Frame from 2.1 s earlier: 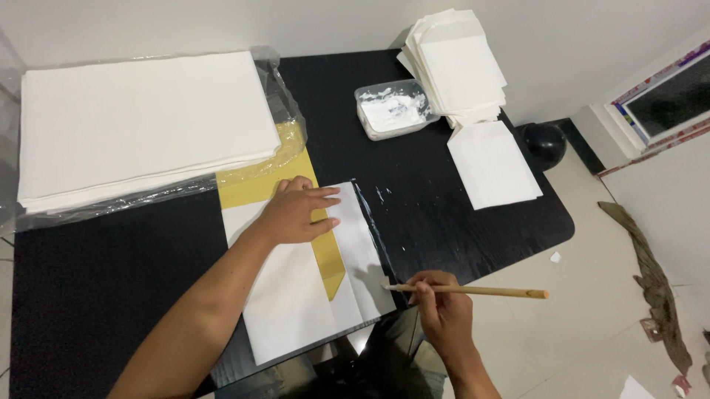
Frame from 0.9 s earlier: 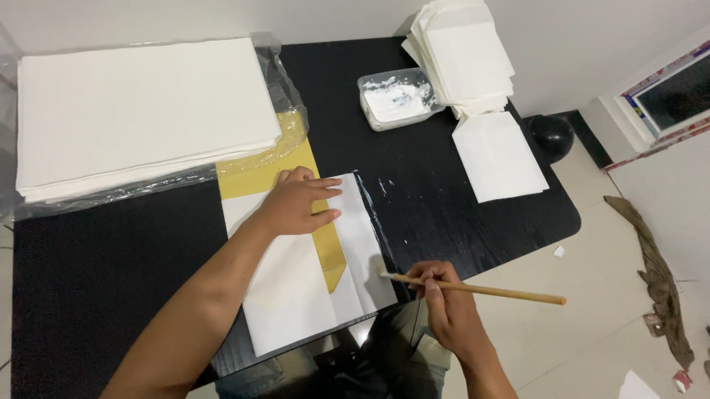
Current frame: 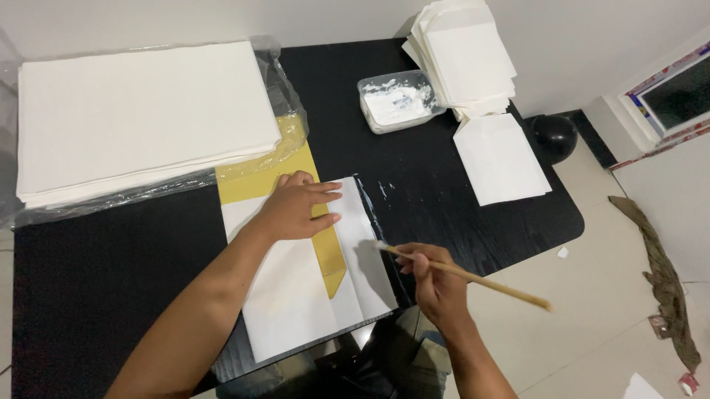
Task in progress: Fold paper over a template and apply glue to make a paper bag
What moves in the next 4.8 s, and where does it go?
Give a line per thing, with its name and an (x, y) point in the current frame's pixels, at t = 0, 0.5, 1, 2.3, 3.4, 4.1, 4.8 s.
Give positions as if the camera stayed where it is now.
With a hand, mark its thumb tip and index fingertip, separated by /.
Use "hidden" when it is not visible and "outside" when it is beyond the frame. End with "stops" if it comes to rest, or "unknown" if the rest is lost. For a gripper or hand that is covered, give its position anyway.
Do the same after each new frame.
wooden glue brush: (464, 275) (475, 298) (486, 278) (431, 182) (420, 166) (433, 198) (433, 235)
right hand: (416, 252)/(407, 253) (429, 285)/(418, 288) (443, 286)/(432, 298) (395, 187)/(390, 196) (383, 156)/(377, 163) (396, 199)/(389, 207) (403, 253)/(405, 264)

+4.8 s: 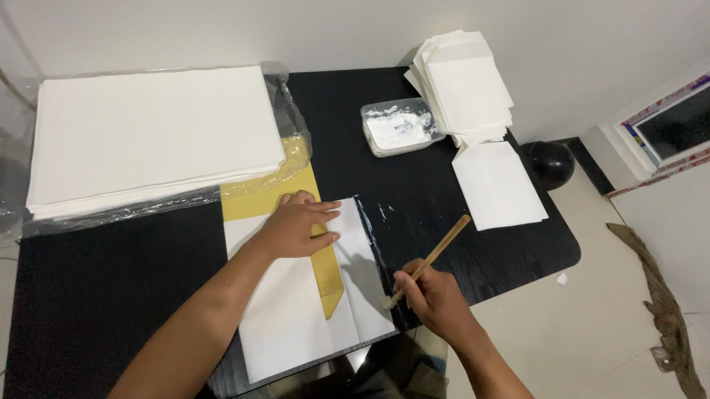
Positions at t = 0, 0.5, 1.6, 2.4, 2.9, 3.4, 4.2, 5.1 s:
wooden glue brush: (428, 260) (425, 267) (420, 191) (416, 176) (425, 206) (434, 245) (515, 217) (443, 154)
left hand: (338, 236)/(340, 216) (339, 235)/(340, 216) (338, 232)/(342, 212) (341, 233)/(341, 214) (341, 232)/(342, 212) (340, 233)/(342, 214) (339, 226)/(339, 200) (348, 229)/(341, 193)
right hand: (398, 277)/(400, 288) (403, 291)/(405, 302) (389, 207)/(389, 218) (385, 174)/(380, 183) (394, 212)/(391, 220) (404, 259)/(400, 270) (463, 215)/(448, 225) (416, 165)/(443, 150)

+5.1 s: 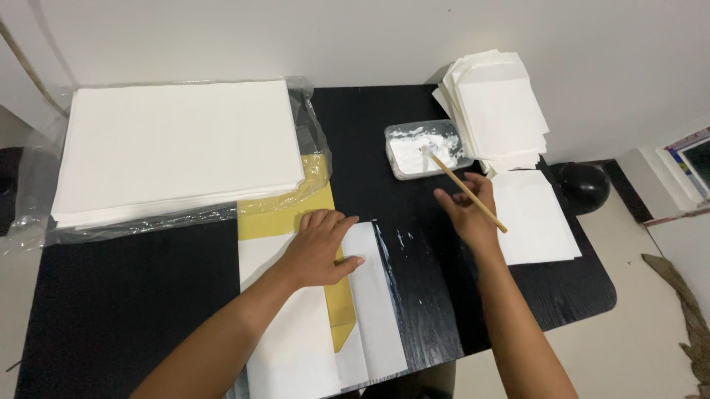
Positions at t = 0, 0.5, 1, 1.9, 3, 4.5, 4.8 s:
left hand: (359, 260)/(355, 220) (363, 262)/(354, 226) (364, 265)/(357, 238) (353, 269)/(362, 221) (312, 284)/(309, 244) (317, 343)/(298, 259) (318, 344)/(298, 260)
right hand: (436, 195)/(465, 180) (445, 326)/(450, 309) outside (364, 265)/(399, 224) (418, 255)/(369, 250) (326, 246)/(318, 238) (328, 299)/(317, 292)

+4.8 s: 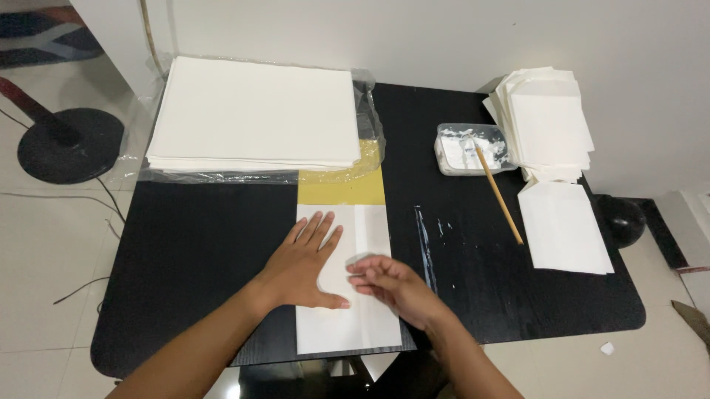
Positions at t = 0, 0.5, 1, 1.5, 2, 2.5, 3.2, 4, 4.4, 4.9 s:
white paper sheet (bag): (347, 277) (346, 284) (352, 279) (350, 271) (345, 276) (345, 282) (346, 283) (346, 285) (343, 293) (344, 296)
left hand: (353, 308)/(340, 231) (347, 312)/(342, 231) (336, 319)/(331, 276) (335, 352)/(324, 292) (331, 354)/(321, 291) (323, 342)/(326, 298) (337, 355)/(335, 291) (321, 308)/(333, 280) (320, 307)/(325, 280) (331, 298)/(319, 274)
right hand: (365, 269)/(355, 263) (370, 327)/(358, 323) (372, 284)/(365, 253) (363, 256)/(361, 222) (366, 356)/(363, 302) (368, 349)/(370, 306) (369, 346)/(372, 302) (372, 315)/(371, 288) (378, 318)/(364, 296) (364, 315)/(366, 289)

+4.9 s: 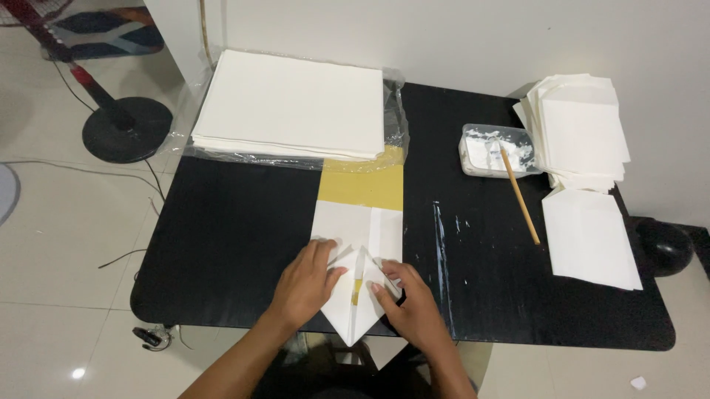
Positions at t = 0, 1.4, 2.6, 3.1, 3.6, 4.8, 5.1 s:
left hand: (345, 270)/(336, 246) (357, 254)/(354, 231) (352, 317)/(359, 247) (355, 325)/(357, 248) (351, 343)/(356, 241) (320, 304)/(322, 280) (321, 313)/(325, 276)
right hand: (375, 288)/(379, 265) (366, 287)/(368, 259) (361, 308)/(364, 252) (355, 323)/(360, 249) (355, 342)/(367, 247) (390, 316)/(397, 262) (384, 320)/(393, 259)

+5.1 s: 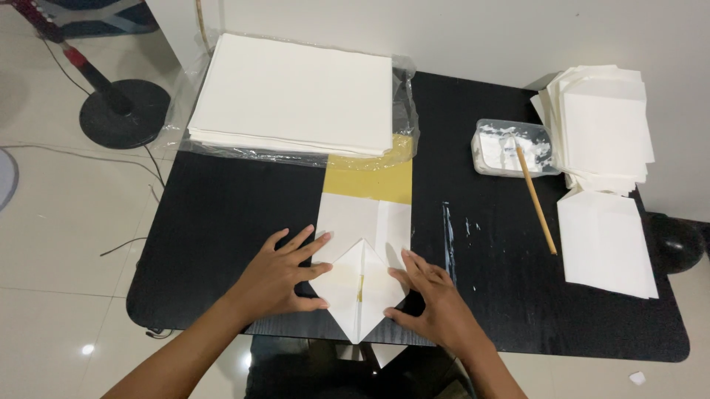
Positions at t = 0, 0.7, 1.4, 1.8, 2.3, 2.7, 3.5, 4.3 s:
left hand: (324, 307)/(329, 269) (350, 328)/(354, 246) (347, 271)/(350, 246) (348, 257)/(353, 253) (350, 255)/(354, 254) (347, 270)/(349, 272) (346, 319)/(357, 286) (347, 327)/(361, 304)
right hand: (389, 315)/(401, 254) (361, 335)/(379, 244) (384, 268)/(387, 243) (381, 266)/(385, 243) (379, 259)/(383, 252) (372, 281)/(368, 275) (362, 319)/(355, 293) (374, 336)/(368, 319)

